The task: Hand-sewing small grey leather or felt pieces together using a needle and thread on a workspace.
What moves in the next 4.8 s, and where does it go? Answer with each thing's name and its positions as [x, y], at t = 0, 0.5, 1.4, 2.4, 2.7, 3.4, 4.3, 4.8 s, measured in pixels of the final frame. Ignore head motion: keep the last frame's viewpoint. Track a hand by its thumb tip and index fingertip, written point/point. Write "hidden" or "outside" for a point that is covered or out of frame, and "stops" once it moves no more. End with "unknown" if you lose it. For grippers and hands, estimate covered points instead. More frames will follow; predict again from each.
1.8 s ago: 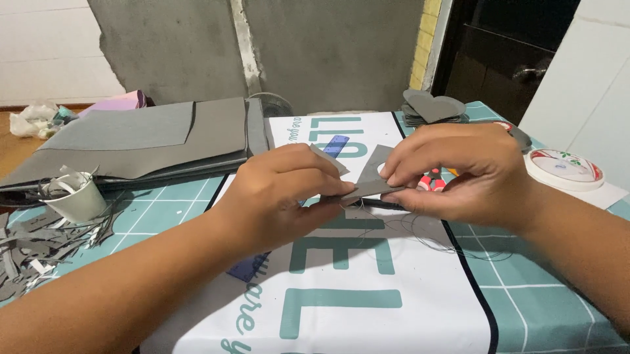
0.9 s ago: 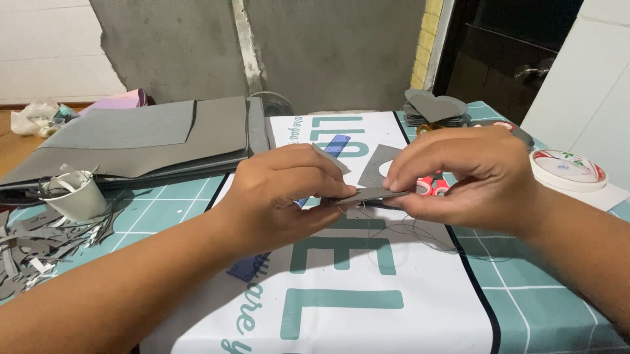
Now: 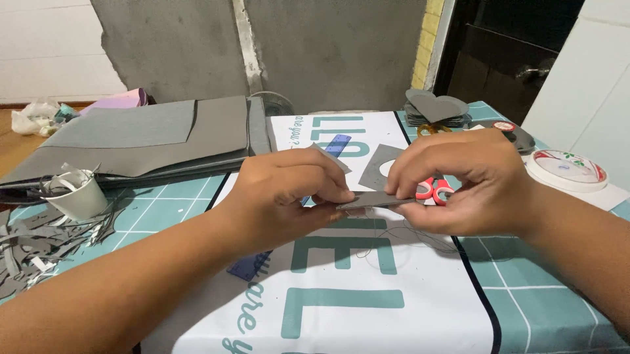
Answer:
small stitched grey leather rectangle: [374, 200] [374, 203] [378, 185] [374, 183] [374, 185] [380, 186] [369, 259] [369, 260]
left hand: [355, 207]/[342, 201] [347, 194]/[349, 194] [349, 184]/[344, 192] [353, 191]/[335, 191] [353, 193]/[331, 194] [365, 222]/[384, 211] [338, 199]/[344, 201] [339, 250]/[350, 250]
right hand: [390, 207]/[404, 199] [391, 198]/[393, 203] [398, 178]/[406, 189] [394, 190]/[407, 207] [393, 192]/[406, 209] [398, 188]/[404, 190] [400, 262]/[391, 271] [408, 261]/[392, 273]

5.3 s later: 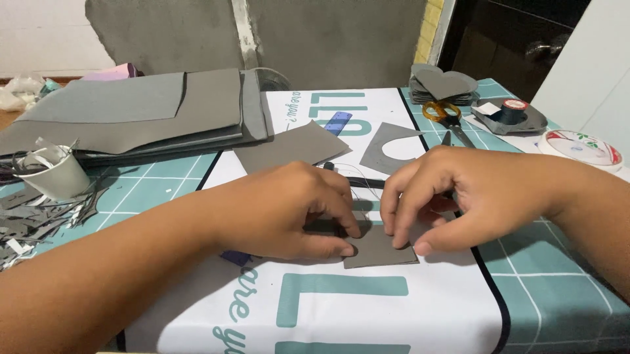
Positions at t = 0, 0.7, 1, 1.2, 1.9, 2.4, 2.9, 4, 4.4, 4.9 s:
left hand: [349, 256]/[354, 245] [347, 258]/[357, 236] [350, 256]/[358, 237] [349, 257]/[361, 233] [352, 258]/[358, 230] [354, 260]/[349, 239] [365, 246]/[356, 223] [357, 258]/[347, 235] [357, 249]/[366, 223] [349, 250]/[362, 230]
right hand: [417, 253]/[400, 256] [407, 255]/[396, 252] [410, 254]/[393, 245] [409, 255]/[394, 230] [411, 254]/[401, 223] [410, 256]/[425, 236] [412, 255]/[425, 235] [411, 255]/[424, 239] [409, 256]/[424, 236] [409, 255]/[395, 223]

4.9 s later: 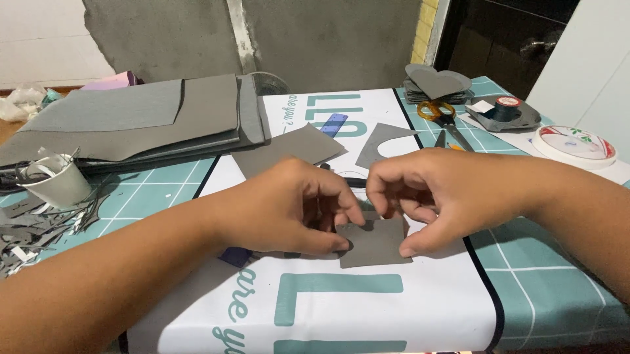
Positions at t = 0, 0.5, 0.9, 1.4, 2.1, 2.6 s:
left hand: [344, 251]/[357, 230] [344, 251]/[346, 241] [343, 259]/[347, 243] [341, 260]/[379, 252] [342, 272]/[387, 253] [348, 270]/[396, 254]
right hand: [404, 254]/[390, 223] [406, 253]/[384, 239] [400, 249]/[382, 240] [409, 250]/[386, 238] [413, 240]/[395, 232] [416, 240]/[430, 223]

